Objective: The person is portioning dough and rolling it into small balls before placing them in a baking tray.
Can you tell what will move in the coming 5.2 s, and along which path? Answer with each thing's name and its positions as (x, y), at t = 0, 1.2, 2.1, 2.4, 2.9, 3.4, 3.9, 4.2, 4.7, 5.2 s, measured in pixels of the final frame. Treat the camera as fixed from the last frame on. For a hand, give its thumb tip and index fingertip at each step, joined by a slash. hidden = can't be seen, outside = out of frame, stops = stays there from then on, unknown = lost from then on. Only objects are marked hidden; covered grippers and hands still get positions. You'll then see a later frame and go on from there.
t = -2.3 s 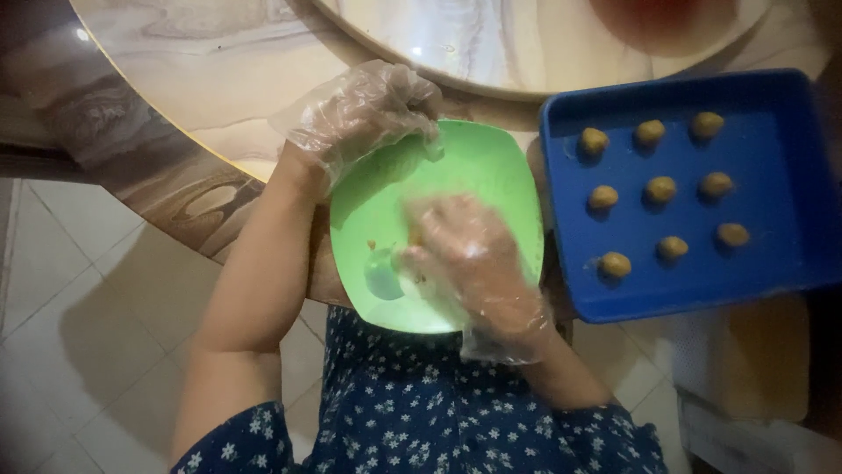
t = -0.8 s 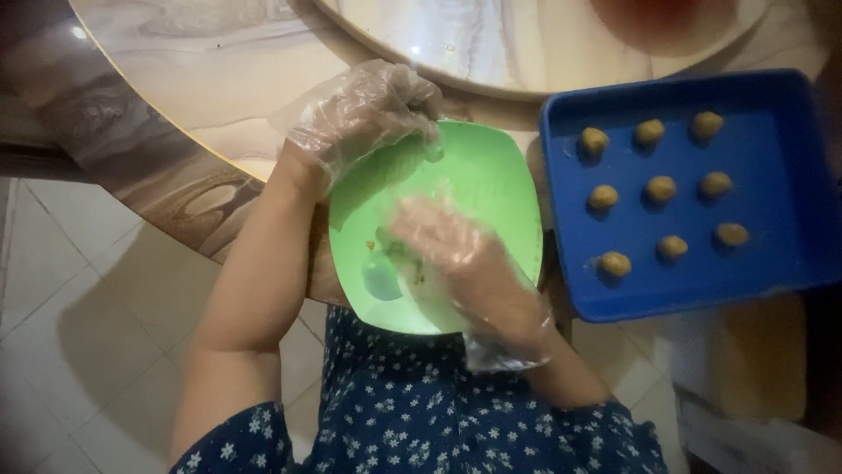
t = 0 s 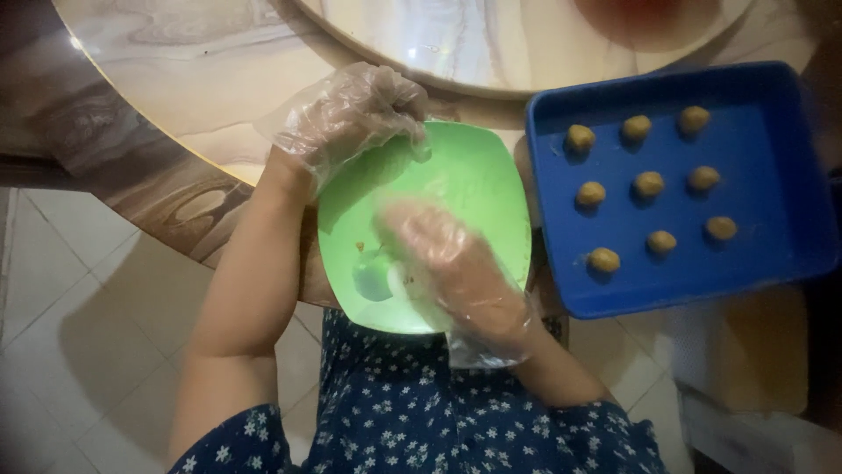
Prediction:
left hand: (416, 137)/(410, 140) (418, 138)/(420, 134) (417, 143)/(415, 144) (416, 136)/(419, 138) (415, 140)/(416, 139) (413, 137)/(416, 139) (420, 144)/(413, 139) (426, 142)/(427, 133) (436, 137)/(443, 127) (437, 147)/(440, 139)
right hand: (395, 238)/(378, 212) (389, 250)/(375, 233) (397, 242)/(377, 214) (402, 228)/(384, 199) (381, 242)/(379, 216) (391, 212)/(396, 217) (404, 226)/(393, 202) (397, 213)/(391, 231) (417, 253)/(392, 237) (416, 243)/(398, 233)

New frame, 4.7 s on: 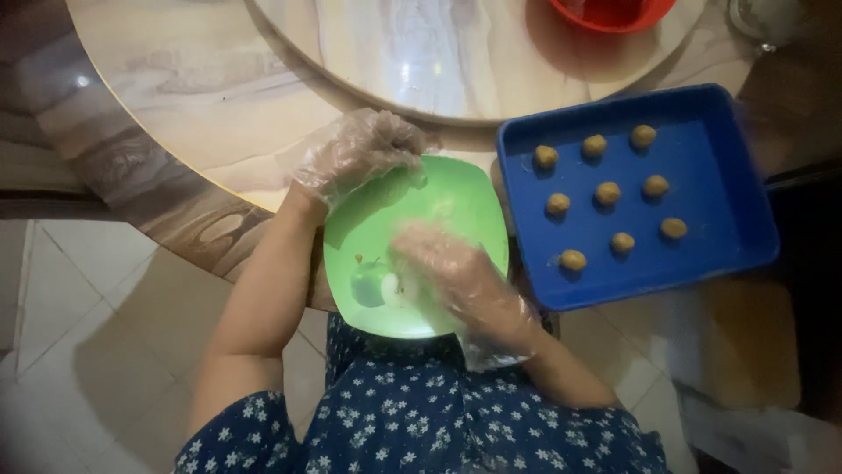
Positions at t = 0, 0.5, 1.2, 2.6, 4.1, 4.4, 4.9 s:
green square plate with apple print: (416, 246) (416, 246) (416, 246) (416, 246) (424, 245) (366, 222) (230, 128)
blue baking tray: (635, 196) (635, 196) (635, 196) (635, 196) (613, 197) (613, 196) (492, 227)
left hand: (422, 162)/(428, 154) (423, 170)/(425, 163) (419, 172)/(418, 174) (421, 161)/(420, 163) (402, 172)/(413, 167) (322, 162)/(320, 155) (144, 98)/(137, 88)
right hand: (409, 259)/(387, 246) (408, 251)/(393, 244) (394, 265)/(387, 229) (422, 281)/(397, 250) (778, 180)/(815, 173) (747, 194)/(750, 177) (615, 225)/(626, 191)

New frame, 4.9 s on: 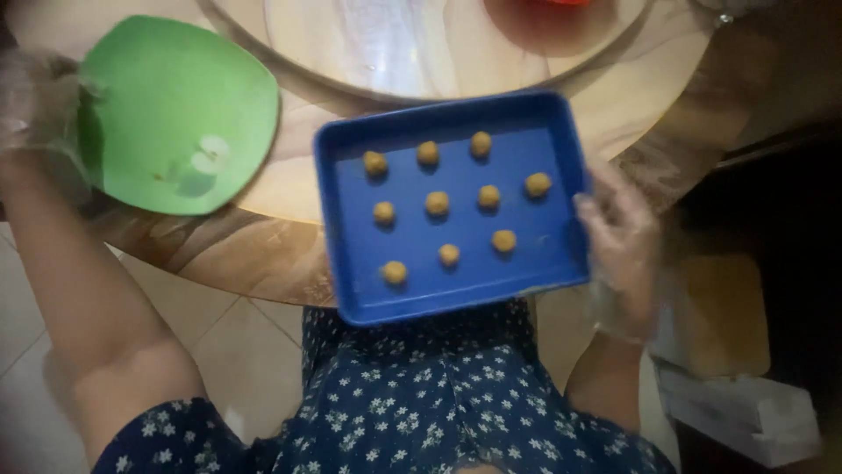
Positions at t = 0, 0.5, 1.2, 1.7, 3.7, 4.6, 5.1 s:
green square plate with apple print: (178, 116) (156, 93) (132, 99) stops
blue baking tray: (453, 208) (395, 209) (383, 214) (400, 238) (418, 245) stops
left hand: (77, 86)/(69, 75) (59, 77)/(21, 43) (190, 105)/(197, 61) (315, 146)/(341, 135) unknown
right hand: (570, 199)/(580, 164) (499, 226)/(519, 175) (491, 231)/(518, 181) (519, 255)/(516, 185) outside outside outside

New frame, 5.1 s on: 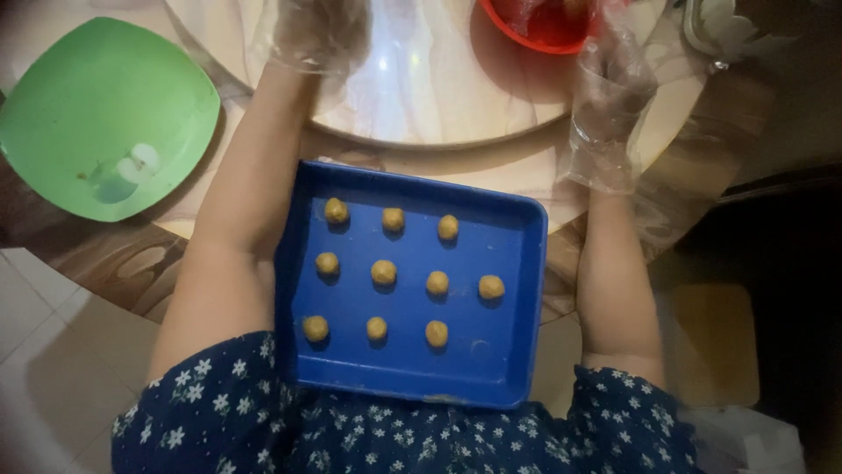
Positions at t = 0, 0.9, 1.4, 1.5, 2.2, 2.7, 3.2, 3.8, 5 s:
right hand: (596, 45)/(604, 1) (611, 53)/(615, 26) (676, 74)/(686, 47) (626, 117)/(631, 111) (493, 245)/(501, 228) (482, 237)/(488, 223) (444, 303)/(446, 265) (452, 306)/(457, 278) (453, 303)/(451, 297)

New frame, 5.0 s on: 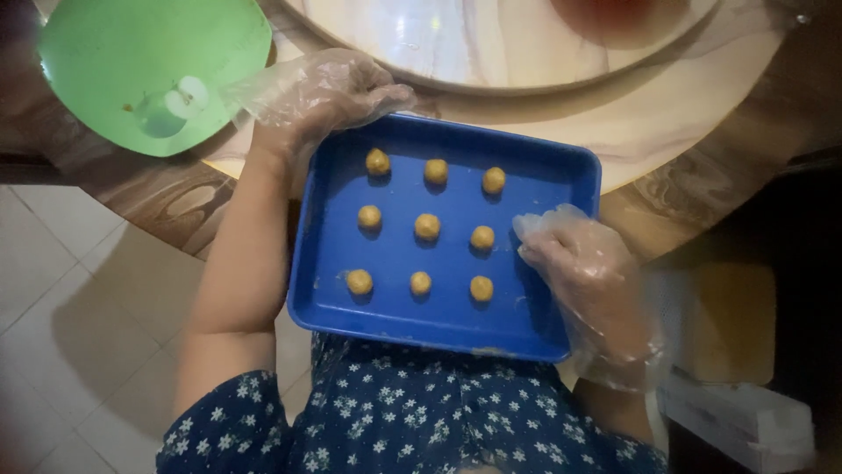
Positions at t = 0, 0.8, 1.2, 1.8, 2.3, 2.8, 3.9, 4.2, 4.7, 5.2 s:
left hand: (414, 90)/(365, 115) (410, 87)/(363, 114) (410, 86)/(373, 116) (410, 88)/(364, 118) (409, 83)/(366, 116) (411, 85)/(363, 114) (400, 84)/(372, 108) (396, 12)/(359, 29) (414, 19)/(372, 56) (413, 35)/outside
right hand: (522, 247)/(523, 239) (515, 230)/(515, 190) (478, 182)/(477, 163) (508, 207)/(504, 163) (522, 260)/(537, 209) (519, 255)/(522, 221) (540, 260)/(543, 226) (508, 258)/(512, 222) (353, 202)/(321, 178) (356, 217)/(320, 216)

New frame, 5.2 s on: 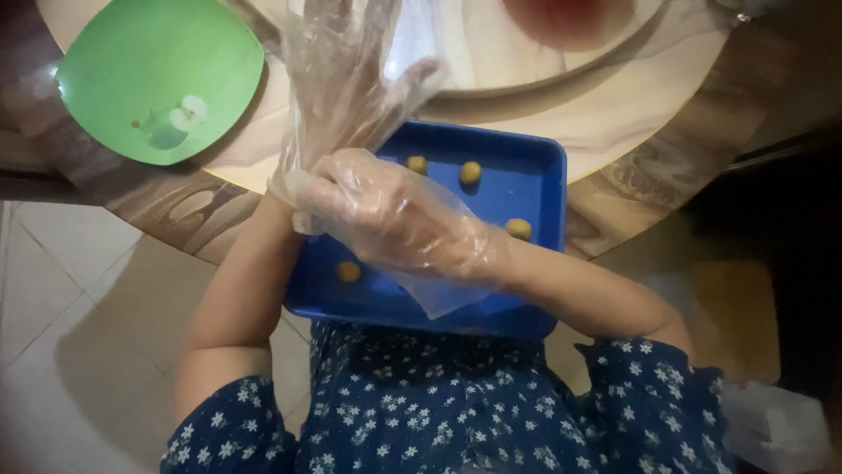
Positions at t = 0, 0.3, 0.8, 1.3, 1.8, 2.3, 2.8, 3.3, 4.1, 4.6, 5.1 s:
left hand: (384, 42)/(369, 0) (364, 31)/outside (391, 88)/(392, 95) (386, 95)/(369, 130) (383, 98)/(369, 126) (387, 105)/(374, 124) (390, 99)/(371, 125) (389, 104)/(369, 128) (386, 104)/(371, 124) (385, 111)/(374, 123) (385, 104)/(373, 124)
right hand: (336, 190)/(303, 187) (300, 231)/(278, 207) (515, 239)/(511, 221) (502, 231)/(506, 207) (499, 228)/(500, 196) (501, 205)/(501, 202) (496, 210)/(498, 202) (492, 215)/(499, 207) (501, 213)/(495, 200) (518, 220)/(507, 203) (513, 210)/(514, 208)

